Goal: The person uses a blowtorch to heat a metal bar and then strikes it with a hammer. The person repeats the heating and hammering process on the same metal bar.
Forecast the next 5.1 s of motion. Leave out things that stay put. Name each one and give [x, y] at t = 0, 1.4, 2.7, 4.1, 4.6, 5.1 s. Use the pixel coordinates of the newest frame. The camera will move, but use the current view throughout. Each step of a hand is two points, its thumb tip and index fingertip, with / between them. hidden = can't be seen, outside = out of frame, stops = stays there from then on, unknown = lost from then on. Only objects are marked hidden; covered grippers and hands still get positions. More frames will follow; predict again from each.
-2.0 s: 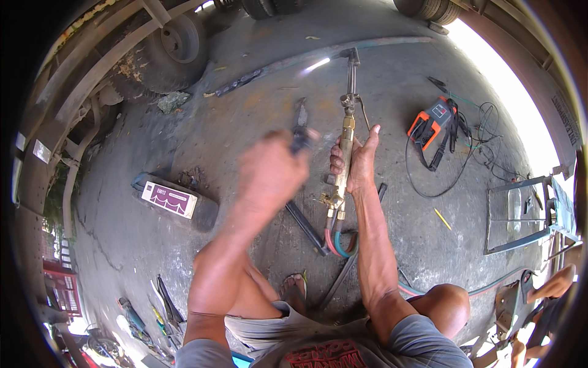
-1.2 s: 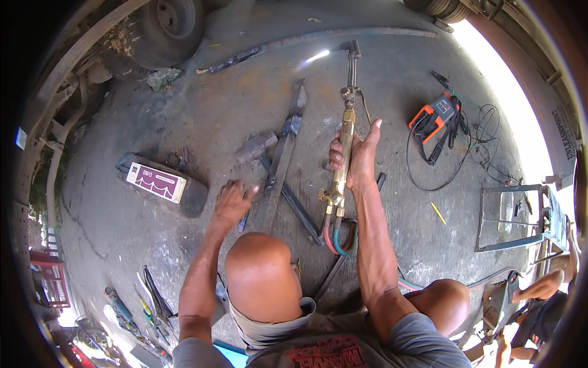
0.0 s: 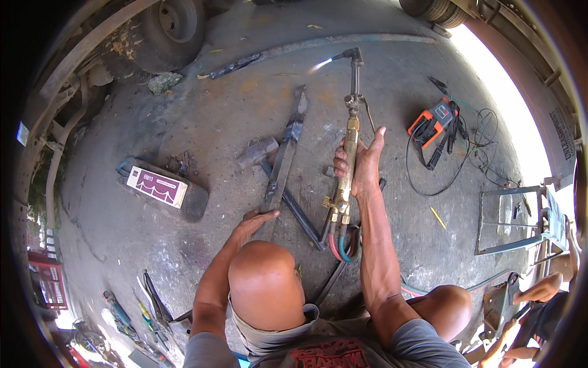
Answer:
brass cutting torch: [351, 143] [343, 153] [328, 148] stops
flat steel bar: [285, 161] [313, 152] [287, 124] stops
left hand: [279, 213]/[269, 216] [315, 155]/[306, 162] [282, 111]/[274, 128] [277, 112]/[265, 129] stops
right hand: [387, 130]/[348, 146] [371, 140]/[340, 154] [346, 136]/[320, 155] [345, 132]/[316, 148] [346, 132]/[318, 152] [347, 134]/[320, 153]

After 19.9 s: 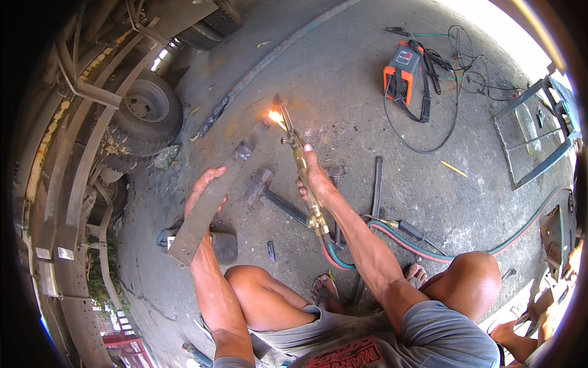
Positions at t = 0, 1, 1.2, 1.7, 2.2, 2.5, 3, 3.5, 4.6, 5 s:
right hand: [310, 145]/[301, 176] [307, 138]/[298, 168] [308, 137]/[298, 167] [306, 134]/[297, 164] [306, 134]/[297, 163] [307, 136]/[297, 164] [310, 139]/[300, 168] [309, 139]/[301, 169] [315, 147]/[305, 177] [311, 142]/[301, 173]

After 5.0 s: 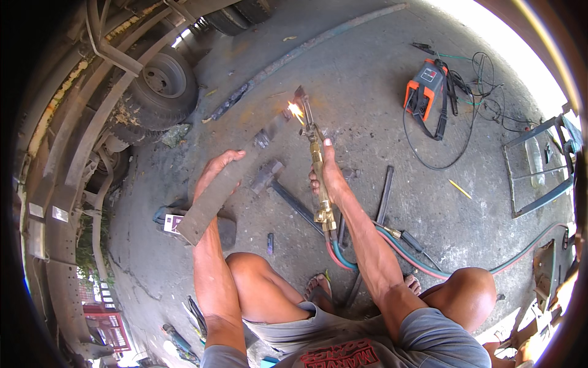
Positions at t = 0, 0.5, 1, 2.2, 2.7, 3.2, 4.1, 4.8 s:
brass cutting torch: [318, 160] [317, 158] [318, 163] [319, 162] [327, 167] [327, 167] [334, 164] [380, 188]
flat steel bar: [246, 156] [246, 156] [245, 156] [242, 154] [276, 172] [284, 176] [275, 171] [275, 171]
left hand: [238, 151]/[240, 161] [238, 151]/[240, 161] [237, 150]/[238, 160] [233, 147]/[234, 159] [274, 227]/[265, 208] [288, 235]/[273, 215] [327, 205]/[329, 221] [382, 158]/[373, 155]
right hand: [331, 140]/[315, 169] [330, 138]/[314, 166] [331, 144]/[316, 173] [331, 142]/[316, 171] [342, 149]/[324, 176] [344, 150]/[326, 176] [361, 149]/[332, 169] [381, 173]/[375, 186]

